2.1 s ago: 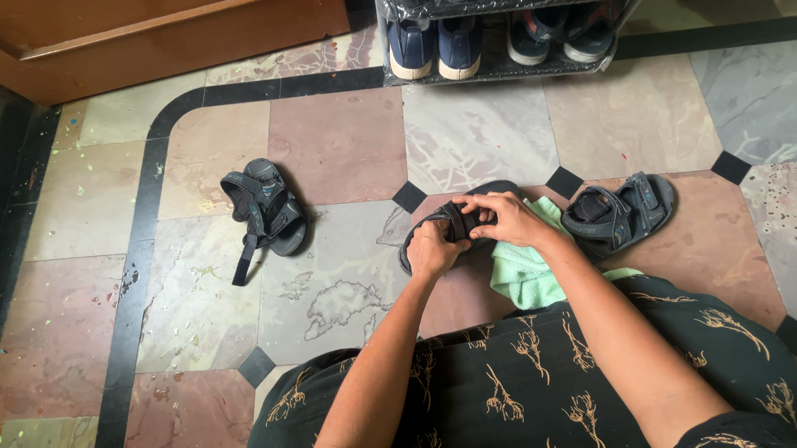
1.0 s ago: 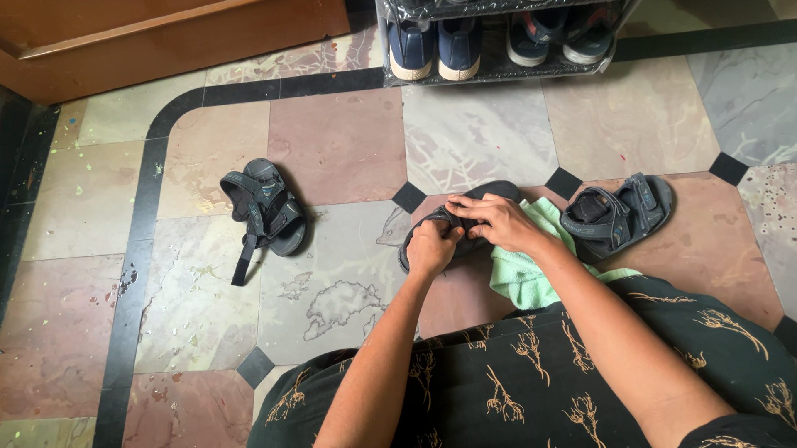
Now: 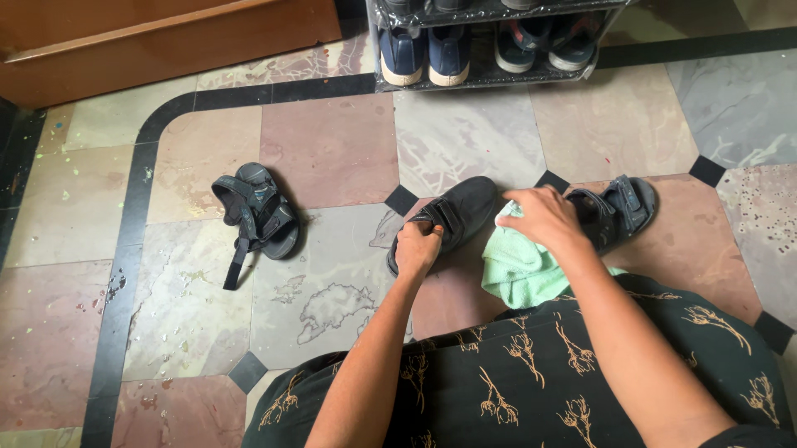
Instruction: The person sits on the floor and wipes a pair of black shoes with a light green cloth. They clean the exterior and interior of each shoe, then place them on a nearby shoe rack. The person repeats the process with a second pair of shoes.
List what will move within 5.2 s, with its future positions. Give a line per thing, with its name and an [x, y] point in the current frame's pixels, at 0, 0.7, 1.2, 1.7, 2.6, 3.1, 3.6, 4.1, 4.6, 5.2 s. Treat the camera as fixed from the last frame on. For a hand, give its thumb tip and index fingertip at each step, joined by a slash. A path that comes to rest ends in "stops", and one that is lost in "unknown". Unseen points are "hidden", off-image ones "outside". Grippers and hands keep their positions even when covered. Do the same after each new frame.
black velcro-strap shoe: [446, 221] [440, 220] [444, 219] [446, 218] [443, 221] [445, 220] [440, 217] [447, 185] [448, 183] [457, 187]
light green cloth: [523, 261] [527, 246] [507, 258] [508, 256] [503, 256] [503, 253] [507, 244] [511, 225] stops
left hand: [440, 227]/[429, 225] [440, 226]/[433, 228] [441, 226]/[434, 227] [440, 227]/[433, 228] [440, 228]/[432, 228] [439, 230]/[432, 230] [439, 220]/[434, 220] [449, 186]/[445, 186] [454, 198]/[445, 194] [447, 236]/[456, 225]
right hand: [501, 224]/[508, 203] [467, 218]/[449, 203] [498, 197]/[486, 179] [492, 203]/[479, 187] [489, 197]/[473, 180] [490, 190]/[472, 173] [472, 193]/[449, 181] [487, 155]/[465, 142] [487, 150]/[473, 134] [492, 172]/[497, 152]

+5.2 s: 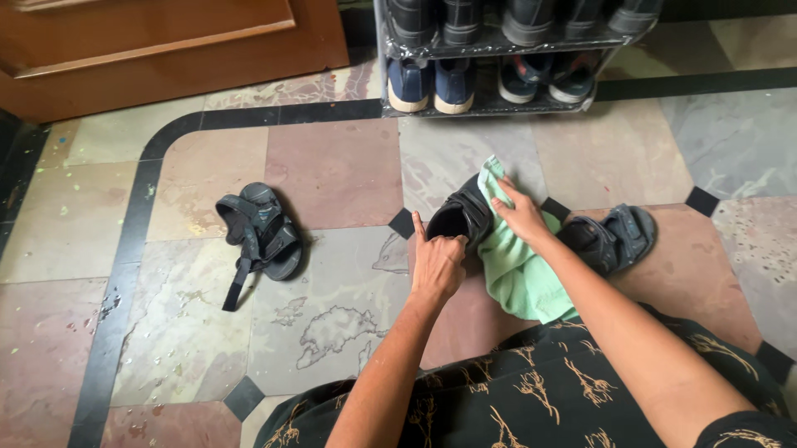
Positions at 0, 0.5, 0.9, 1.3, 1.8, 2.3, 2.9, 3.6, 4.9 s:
black velcro-strap shoe: [463, 212] [475, 202] [474, 206] [471, 207] [457, 200] [447, 201] [458, 214] [501, 212] [464, 219]
light green cloth: [516, 255] [519, 293] [511, 293] [512, 300] [519, 297] [520, 291] [526, 292] [535, 275] [531, 262]
left hand: [452, 261]/[461, 250] [480, 237]/[476, 225] [484, 237]/[483, 230] [485, 234]/[480, 231] [460, 221]/[460, 216] [457, 204]/[457, 207] [425, 208]/[464, 203] [479, 211]/[510, 202] [491, 254]/[465, 248]
right hand: [496, 197]/[500, 178] [500, 256]/[497, 235] [502, 237]/[499, 227] [505, 223]/[504, 207] [490, 237]/[486, 225] [518, 229]/[510, 223] [485, 243]/[500, 228] [560, 194]/[560, 194] [539, 194]/[542, 186]

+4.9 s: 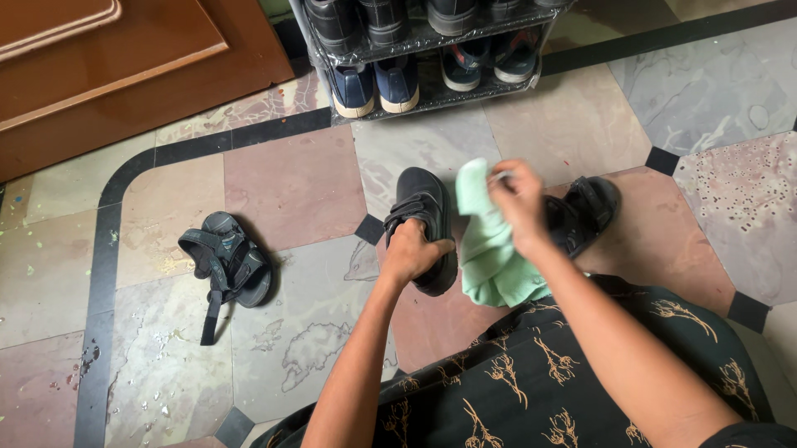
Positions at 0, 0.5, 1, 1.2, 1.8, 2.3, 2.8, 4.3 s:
black velcro-strap shoe: [421, 215] [454, 220] [446, 225] [460, 223] [443, 225] [435, 228] [424, 226] [417, 246]
light green cloth: [492, 249] [504, 260] [494, 267] [502, 265] [491, 265] [487, 267] [485, 266] [471, 245]
left hand: [451, 247]/[427, 244] [465, 274]/[454, 266] [446, 278]/[445, 280] [453, 281]/[452, 283] [444, 276]/[440, 280] [436, 276]/[434, 280] [428, 274]/[425, 280] [434, 289]/[431, 291]
right hand: [489, 181]/[492, 173] [493, 178]/[499, 170] [479, 202]/[465, 194] [503, 188]/[492, 172] [485, 208]/[471, 187] [478, 217]/[455, 194] [466, 220]/[438, 195] [421, 213]/[397, 213]

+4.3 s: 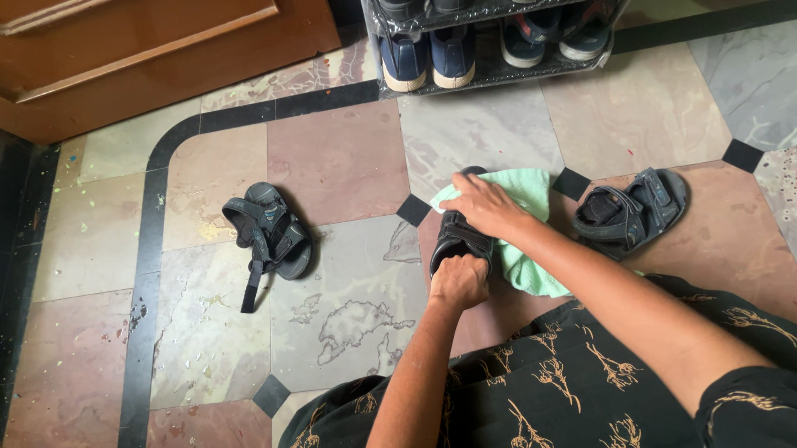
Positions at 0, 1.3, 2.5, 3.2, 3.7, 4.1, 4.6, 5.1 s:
light green cloth: [523, 236] [526, 250] [538, 299] [538, 292] [537, 288] [543, 280] [542, 283] [532, 299]
left hand: [478, 279]/[474, 281] [478, 281]/[475, 281] [484, 282]/[475, 275] [432, 256]/[432, 235] [433, 260]/[434, 236] [436, 258]/[432, 235] [434, 258]/[434, 237] [443, 260]/[434, 252]
right hand: [470, 199]/[444, 198] [487, 193]/[457, 173] [502, 260]/[497, 246] [491, 246]/[468, 218] [476, 252]/[446, 230] [493, 262]/[488, 245] [482, 257]/[461, 230] [520, 269]/[513, 258]

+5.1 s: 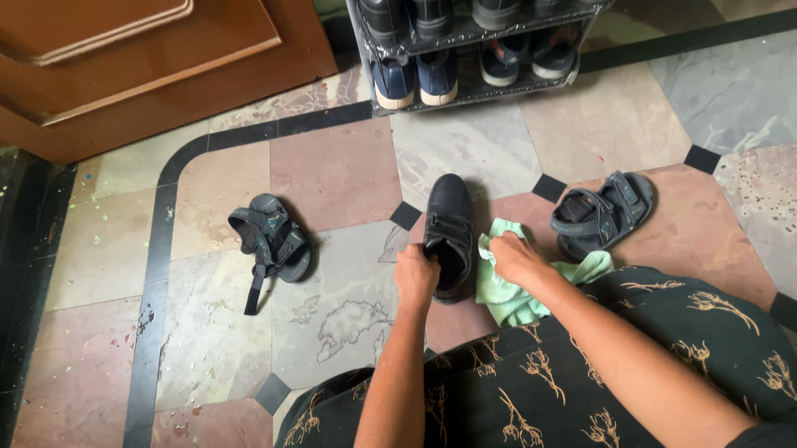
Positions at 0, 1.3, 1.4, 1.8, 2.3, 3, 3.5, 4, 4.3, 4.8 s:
black velcro-strap shoe: [448, 234] [447, 203] [447, 198] [454, 183] [448, 199] [445, 190] [457, 173] [472, 156] [474, 157] [457, 165]
light green cloth: [513, 286] [535, 285] stops
left hand: [432, 256]/[423, 250] [431, 240]/[430, 234] [433, 235]/[432, 229] [440, 226]/[437, 223] [439, 241]/[436, 239] [442, 236]/[440, 224] [461, 227]/[446, 207] [469, 228]/[451, 186] [472, 232]/[450, 178] [467, 263]/[469, 195]
right hand: [502, 262]/[497, 253] [451, 271]/[459, 254] [453, 263]/[463, 248] [465, 260]/[479, 246] [455, 286]/[463, 247] [452, 273]/[473, 254] [461, 254]/[485, 246] [475, 237]/[505, 235] [474, 236]/[507, 234] [465, 240]/[494, 236]

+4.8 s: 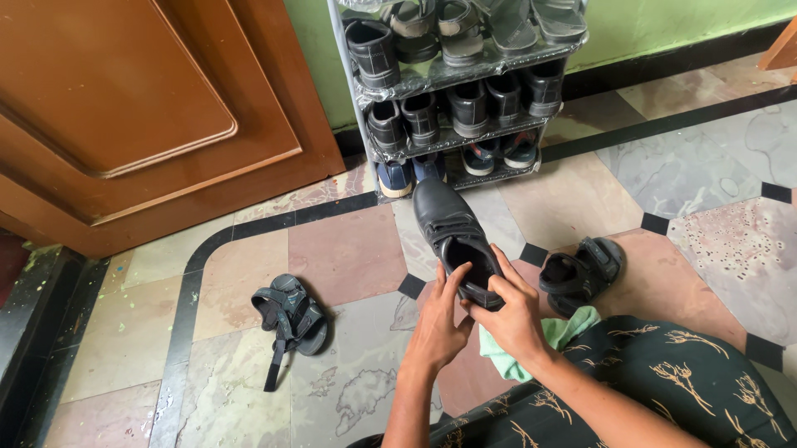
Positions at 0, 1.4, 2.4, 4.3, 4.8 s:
black velcro-strap shoe: [455, 236] [392, 237] [398, 237] hidden hidden
black velcro-strap shoe: [371, 52] [355, 58] [397, 87] hidden outside
left hand: [472, 320]/[468, 260] [445, 296]/[405, 280] [450, 295]/[410, 281] [455, 11]/outside outside
right hand: [468, 300]/[492, 294] [362, 91]/[368, 58] [436, 105]/[448, 91] unknown

